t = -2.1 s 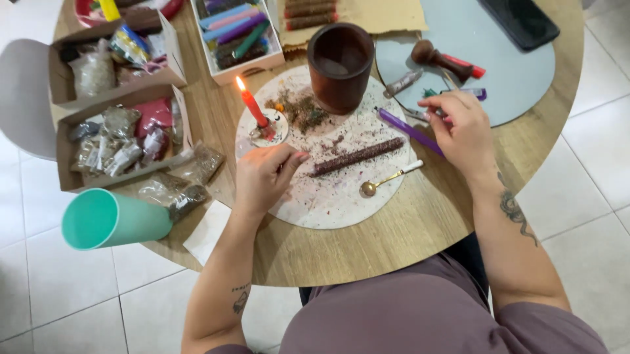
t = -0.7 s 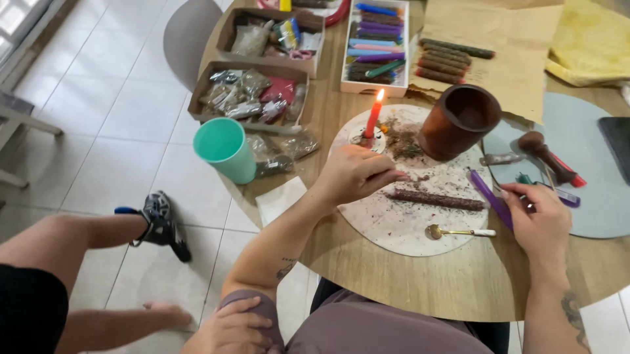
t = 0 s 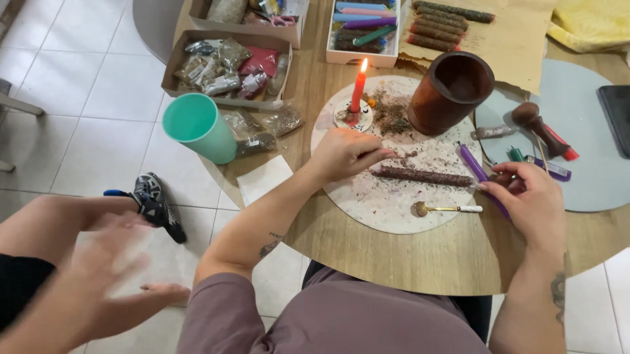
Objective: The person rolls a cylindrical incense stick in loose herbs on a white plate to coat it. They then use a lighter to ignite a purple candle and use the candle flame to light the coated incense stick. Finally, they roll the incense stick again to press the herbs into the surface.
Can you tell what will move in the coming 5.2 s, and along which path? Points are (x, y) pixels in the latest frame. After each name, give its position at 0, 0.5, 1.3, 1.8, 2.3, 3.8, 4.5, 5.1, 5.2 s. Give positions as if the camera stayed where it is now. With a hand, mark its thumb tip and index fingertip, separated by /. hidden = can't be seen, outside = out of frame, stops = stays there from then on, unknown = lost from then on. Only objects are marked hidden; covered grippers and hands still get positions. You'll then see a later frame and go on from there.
purple candle: (482, 180) (496, 157) (398, 138) (400, 149) (408, 128) (401, 130) (374, 129) (382, 130) (383, 129)
pink-handled scissors: (516, 180) (516, 180) (516, 180) (533, 191) (470, 127) (441, 154) (536, 117) (503, 138) (503, 137)
left hand: (391, 156)/(369, 159) (428, 157)/(419, 153) (423, 124)/(431, 109) (425, 135)/(429, 120) (424, 130)/(437, 113) (418, 130)/(430, 117) (410, 127)/(417, 113) (415, 130)/(414, 114) (417, 128)/(415, 117)
right hand: (483, 186)/(493, 171) (504, 175)/(511, 162) (563, 185)/(569, 176) (548, 206)/(553, 192) (466, 143)/(475, 117) (434, 170)/(435, 145) (525, 133)/(540, 115) (514, 153)/(517, 139) (515, 152)/(518, 136)

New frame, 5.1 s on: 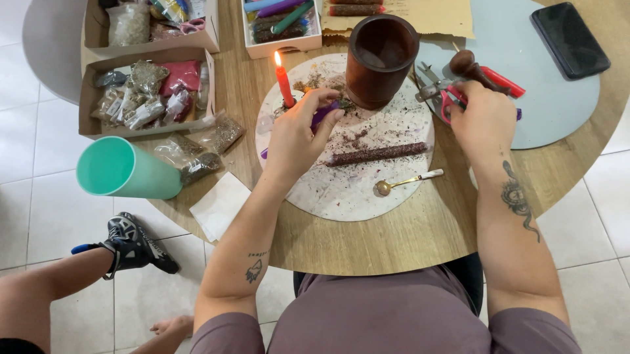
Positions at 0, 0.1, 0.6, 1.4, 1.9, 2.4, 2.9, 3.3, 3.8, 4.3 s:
purple candle: (313, 120) (313, 119) (317, 115) (361, 94) (317, 71) (318, 71) (437, 103) (473, 140) (462, 135) (457, 130)
left hand: (340, 114)/(334, 97) (340, 112)/(336, 101) (343, 112)/(335, 98) (376, 189)/(364, 172) (406, 228)/(378, 214) (409, 228)/(380, 216) (399, 210)/(378, 198) (323, 153)/(311, 146) (314, 145)/(305, 143) (313, 145)/(303, 146)
right hand: (456, 105)/(456, 90) (456, 104)/(455, 86) (469, 90)/(458, 68) (374, 102)/(374, 91) (334, 75)/(332, 65) (334, 76)/(332, 64) (438, 113)/(440, 93) (485, 137)/(475, 133) (472, 128)/(467, 125) (471, 119)/(461, 119)

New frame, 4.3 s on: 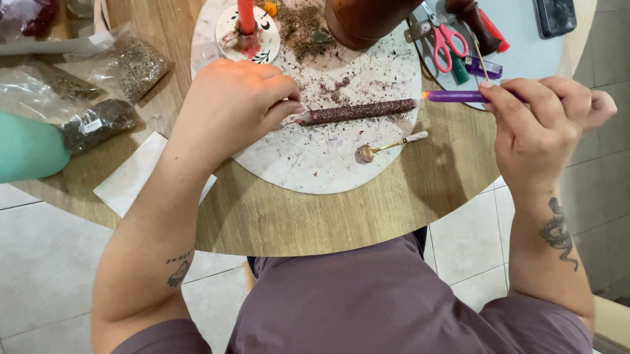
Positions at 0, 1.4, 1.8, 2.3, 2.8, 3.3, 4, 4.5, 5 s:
right hand: (496, 86)/(484, 84) (504, 89)/(497, 83) (507, 86)/(498, 85) (502, 88)/(497, 83) (506, 85)/(498, 82) (504, 86)/(497, 79) (500, 87)/(493, 81) stops

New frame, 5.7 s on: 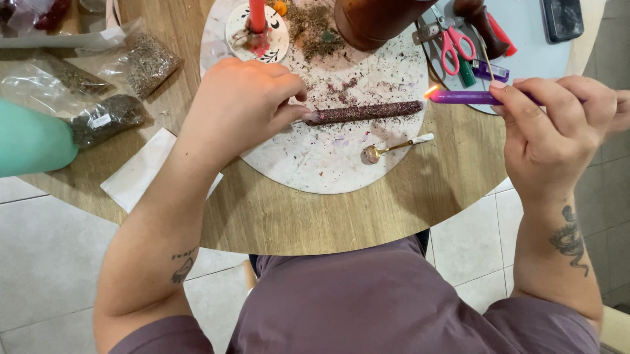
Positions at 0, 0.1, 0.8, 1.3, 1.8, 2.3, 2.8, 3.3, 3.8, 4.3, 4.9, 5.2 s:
left hand: (307, 111)/(290, 103) (318, 130)/(295, 102) (314, 124)/(301, 107) stops
right hand: (503, 89)/(495, 83) (503, 87)/(495, 83) (507, 89)/(496, 84) (510, 89)/(501, 83) (505, 89)/(496, 83) (505, 84)/(493, 81) (506, 83)/(492, 80) (505, 82)/(491, 80) (505, 82)/(488, 81) (500, 80)/(490, 79) (500, 77)/(488, 76) (500, 78)/(485, 76)

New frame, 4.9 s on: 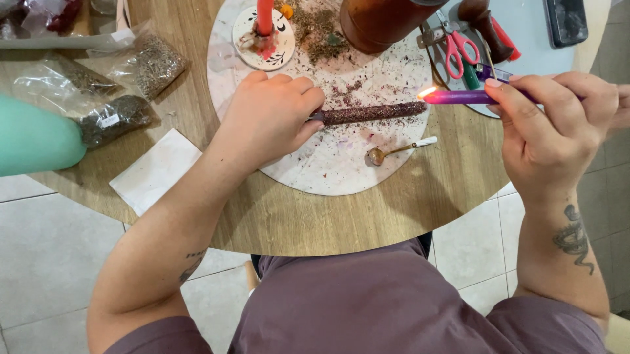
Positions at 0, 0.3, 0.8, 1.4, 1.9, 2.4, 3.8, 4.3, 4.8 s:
purple candle: (480, 97) (480, 96) (477, 99) (475, 98) (476, 96) (481, 93) (470, 93) stops
right hand: (503, 81)/(491, 80) (503, 82)/(488, 80) (492, 87)/(487, 82) (492, 86)/(483, 82) (490, 82)/(483, 79) (511, 78)/(489, 75) (482, 80)/(473, 78) (484, 77)/(474, 76) (485, 78)/(469, 79)

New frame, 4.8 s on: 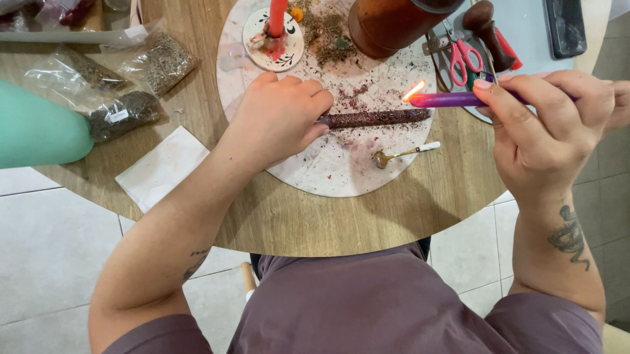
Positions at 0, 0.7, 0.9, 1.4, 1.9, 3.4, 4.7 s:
purple candle: (476, 99) (477, 98) (475, 98) (471, 98) (469, 98) (463, 98) (463, 97)
right hand: (494, 85)/(478, 85) (491, 83)/(479, 83) (493, 85)/(476, 84) (486, 84)/(471, 83) (482, 83)/(467, 83) (468, 84)/(458, 83) (476, 80)/(457, 81)

